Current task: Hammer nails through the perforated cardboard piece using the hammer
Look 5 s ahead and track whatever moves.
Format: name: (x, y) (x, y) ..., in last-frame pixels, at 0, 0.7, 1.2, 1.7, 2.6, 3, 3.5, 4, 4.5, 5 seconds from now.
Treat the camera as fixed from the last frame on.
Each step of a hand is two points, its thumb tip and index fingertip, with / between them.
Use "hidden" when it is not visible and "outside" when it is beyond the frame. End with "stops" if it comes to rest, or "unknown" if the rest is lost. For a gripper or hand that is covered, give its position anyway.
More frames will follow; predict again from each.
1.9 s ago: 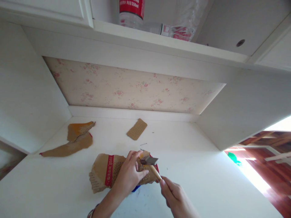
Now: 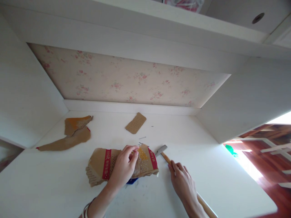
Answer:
thin metal nail: (143, 137) (143, 137) (149, 137) (156, 137) (138, 146) (136, 148) (137, 149) hidden hidden hidden
right hand: (170, 166)/(170, 162) (154, 143)/(151, 140) unknown

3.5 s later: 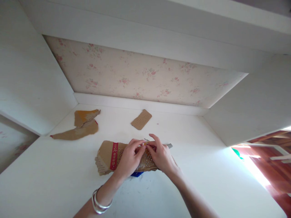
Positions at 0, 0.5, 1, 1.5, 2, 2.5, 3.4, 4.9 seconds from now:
wooden-handled hammer: (174, 160) (174, 160) (174, 160) (176, 157) (167, 159) (164, 160) (165, 160) (172, 154)
left hand: (145, 145)/(147, 143) (146, 145)/(149, 146) (146, 145)/(147, 146) (146, 146)/(147, 147) (147, 147)/(148, 151) (147, 147)/(148, 154) (146, 147)/(150, 152) (145, 144)/(145, 146)
right hand: (149, 146)/(147, 135) (149, 148)/(149, 136) (173, 160)/(173, 153) (176, 159)/(172, 163) (163, 161)/(162, 174) (163, 163)/(163, 178) (163, 164)/(163, 178) (161, 153)/(163, 158)

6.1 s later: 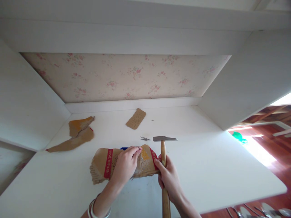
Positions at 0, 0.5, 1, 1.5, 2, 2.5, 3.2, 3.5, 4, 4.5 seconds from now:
wooden-handled hammer: (164, 156) (161, 156) (156, 156) (156, 158) (159, 155) (161, 155) (165, 153) (150, 165) (151, 165) (149, 167)
perforated cardboard piece with red stripes: (126, 163) (119, 168) (117, 167) (118, 166) (120, 166) stops
left hand: (140, 150)/(143, 151) (129, 149)/(131, 149) (124, 153)/(126, 154) (128, 155)/(130, 156) (129, 153)/(132, 152) (132, 154)/(136, 155) (133, 154)/(136, 159) stops
right hand: (156, 156)/(159, 161) (153, 157)/(156, 162) (148, 157)/(151, 161) (148, 157)/(151, 162) (150, 156)/(154, 160) (153, 156)/(156, 160) (161, 156)/(160, 162) (147, 170)/(148, 178) (147, 171)/(146, 176) (147, 173)/(144, 172)

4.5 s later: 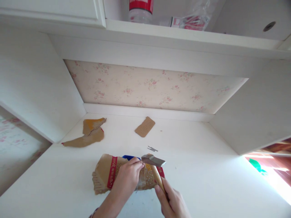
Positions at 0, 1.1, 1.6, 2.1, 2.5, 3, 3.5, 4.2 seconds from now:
wooden-handled hammer: (158, 179) (157, 179) (157, 181) (154, 181) (156, 180) (164, 179) (178, 162) (181, 165)
left hand: (141, 163)/(145, 170) (141, 164)/(144, 171) (141, 164)/(145, 170) (144, 167)/(144, 156) (144, 168)/(143, 155) (145, 168)/(144, 156) (143, 177)/(146, 174) (136, 185)/(138, 175)
right hand: (156, 184)/(152, 184) (155, 184)/(153, 187) (156, 186)/(153, 184) (155, 187)/(154, 189) (156, 185)/(155, 190) (164, 183)/(161, 184) (177, 166)/(177, 168) (184, 173)/(183, 167)

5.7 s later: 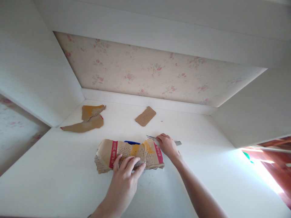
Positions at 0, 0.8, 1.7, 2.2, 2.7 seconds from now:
thin metal nail: (155, 138) (146, 156) (146, 155) (143, 157) hidden
left hand: (136, 170)/(146, 166) (139, 171)/(147, 166) (133, 173)/(144, 169) (131, 176)/(141, 170) (143, 160)/(147, 153)
right hand: (159, 138)/(156, 140) (150, 153)/(147, 154) (151, 153)/(147, 155) (148, 155)/(146, 158) (148, 156)/(144, 159)

